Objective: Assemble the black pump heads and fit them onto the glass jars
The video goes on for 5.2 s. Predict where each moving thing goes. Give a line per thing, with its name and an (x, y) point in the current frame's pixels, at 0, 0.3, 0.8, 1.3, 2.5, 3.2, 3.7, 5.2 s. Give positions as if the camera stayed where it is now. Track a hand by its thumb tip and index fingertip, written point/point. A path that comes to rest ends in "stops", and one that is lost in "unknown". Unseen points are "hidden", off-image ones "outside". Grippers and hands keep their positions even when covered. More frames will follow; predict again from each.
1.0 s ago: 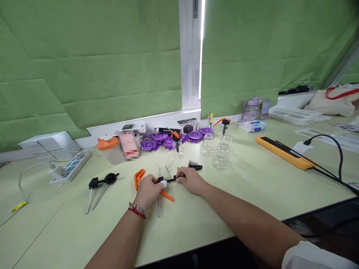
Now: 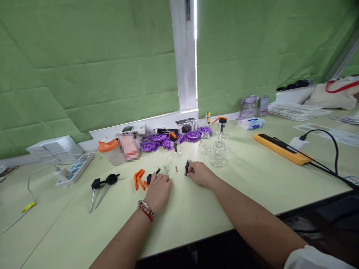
orange pump lever: (146, 184) (146, 184) (146, 184) (146, 184) (146, 184) (146, 184) (146, 184) (160, 183)
left hand: (165, 186)/(170, 189) (169, 179)/(174, 181) (181, 176)/(184, 177) (176, 177)/(179, 181) (181, 161)/(185, 163) (182, 158)/(187, 161) (186, 156)/(190, 155) (151, 176)/(149, 178)
right hand: (189, 175)/(189, 174) (189, 175)/(189, 174) (189, 175)/(190, 175) (191, 176)/(190, 174) (194, 162)/(189, 161) (194, 162)/(190, 163) (197, 159)/(193, 154) (197, 159)/(191, 155)

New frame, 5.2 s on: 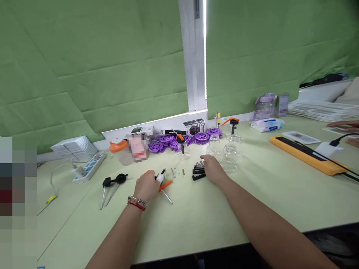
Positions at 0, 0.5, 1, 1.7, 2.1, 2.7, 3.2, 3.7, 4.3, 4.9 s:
black pump head with metal spout: (159, 177) (161, 187) (164, 188) (167, 190) (167, 190) (170, 190) stops
orange pump lever: (165, 185) (166, 201) (168, 204) (169, 203) (165, 203) (168, 204) stops
bunch of orange pump levers: (145, 178) (145, 178) (145, 178) (145, 178) (145, 178) (158, 178) (144, 178) (144, 178) (147, 176) (151, 173)
left hand: (157, 178)/(155, 180) (166, 191)/(167, 185) (169, 194)/(170, 184) (164, 190)/(167, 192) (165, 185)/(167, 185) (154, 177)/(157, 177) (158, 181)/(164, 183) (164, 183)/(168, 186) (148, 177)/(149, 174) (151, 175)/(152, 174)
right hand: (205, 162)/(199, 158) (173, 178)/(170, 183) (171, 183)/(171, 185) (174, 184)/(172, 186) (170, 191)/(164, 185) (175, 191)/(170, 190) stops

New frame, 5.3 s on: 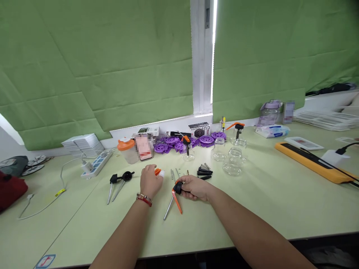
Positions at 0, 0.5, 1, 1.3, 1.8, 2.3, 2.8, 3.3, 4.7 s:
black pump head with metal spout: (178, 188) (184, 172) (182, 176) (181, 176) (137, 173) (132, 176) stops
orange pump lever: (177, 201) (161, 193) (153, 179) (156, 182) (152, 177) stops
clear glass jar: (188, 152) (188, 152) (188, 152) (188, 152) (188, 152) (188, 152) (190, 152) (186, 145) (181, 173)
black pump head with orange lever: (186, 140) (186, 140) (186, 140) (186, 140) (186, 140) (186, 140) (187, 140) (178, 138) (162, 177)
black pump tube: (187, 150) (187, 150) (187, 150) (187, 150) (187, 150) (187, 150) hidden hidden (179, 172)
left hand: (162, 174)/(159, 169) (163, 182)/(162, 181) (149, 174)/(152, 177) (154, 174)/(157, 176) (130, 187)/(133, 188) (127, 188)/(128, 189) (183, 151)/(183, 140) (183, 142)/(179, 133) (159, 165)/(165, 174)
right hand: (180, 188)/(176, 187) (186, 173)/(182, 170) (184, 176)/(180, 173) (182, 176)/(179, 173) (179, 177)/(174, 172) (178, 178)/(174, 177) (177, 180)/(174, 183) (181, 170)/(180, 178) (186, 180)/(186, 156)

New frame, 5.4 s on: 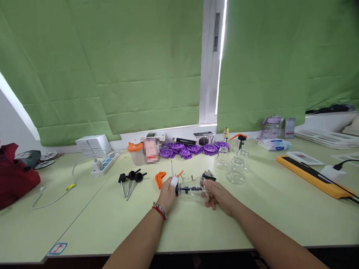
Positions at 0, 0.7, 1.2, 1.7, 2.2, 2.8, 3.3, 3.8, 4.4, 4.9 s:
clear glass jar: (195, 190) (194, 186) (194, 192) (195, 190) (201, 188) (256, 184) (255, 180) (254, 175) (253, 171) (253, 171)
black pump head with orange lever: (177, 189) (177, 186) (175, 188) (176, 188) (171, 186) (168, 183) (170, 184) (172, 185) (175, 187) (181, 179)
black pump tube: (194, 189) (193, 186) (193, 191) (194, 190) (190, 185) (186, 180) (187, 183) (190, 185) (189, 190) (197, 184)
left hand: (176, 176)/(178, 186) (176, 175)/(177, 185) (176, 176)/(178, 186) (176, 177)/(177, 187) (171, 174)/(173, 184) (167, 172)/(169, 183) (170, 174)/(170, 183) (173, 174)/(173, 185) (175, 174)/(178, 185) (185, 187)/(182, 173)
right hand: (204, 183)/(198, 181) (206, 192)/(203, 172) (206, 201)/(198, 184) (203, 198)/(201, 179) (209, 197)/(205, 175) (246, 195)/(263, 182) unknown

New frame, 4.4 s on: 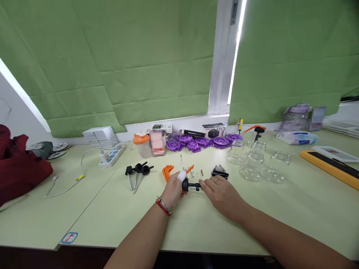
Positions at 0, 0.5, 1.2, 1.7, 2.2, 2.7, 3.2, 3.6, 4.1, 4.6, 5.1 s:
black pump head with orange lever: (185, 185) (192, 176) (191, 182) (188, 181) stops
black pump tube: (199, 186) (208, 180) (205, 183) (200, 181) stops
left hand: (184, 169)/(188, 181) (196, 184)/(192, 169) (199, 186)/(194, 184) unknown
right hand: (208, 188)/(198, 183) (212, 181)/(206, 184) (207, 183)/(203, 179) (202, 182)/(198, 180) stops

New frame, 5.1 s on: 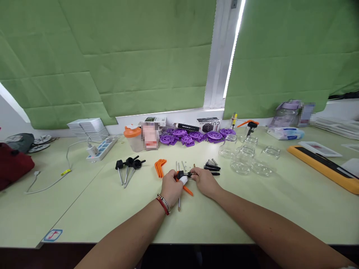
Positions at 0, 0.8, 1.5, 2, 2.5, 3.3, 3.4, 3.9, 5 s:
black pump head with orange lever: (180, 175) (179, 175) (180, 175) (179, 175) (179, 175) (179, 174) (179, 174) (176, 173) (171, 174)
black pump tube: (192, 174) (190, 175) (191, 175) (191, 174) (191, 174) (191, 174) (191, 174) (194, 175) (201, 175)
left hand: (187, 178)/(182, 178) (185, 178)/(180, 179) (185, 177)/(180, 179) (185, 178)/(180, 178) (185, 177)/(180, 178) (185, 177)/(180, 178) (185, 177)/(180, 178) (181, 175)/(175, 175) (192, 184)/(193, 180)
right hand: (193, 176)/(190, 173) (193, 176)/(189, 173) (193, 176)/(190, 172) (193, 176)/(190, 173) (192, 175)/(190, 173) (192, 175)/(190, 171) (193, 175)/(190, 171) (195, 175)/(195, 176) (201, 174)/(202, 177)

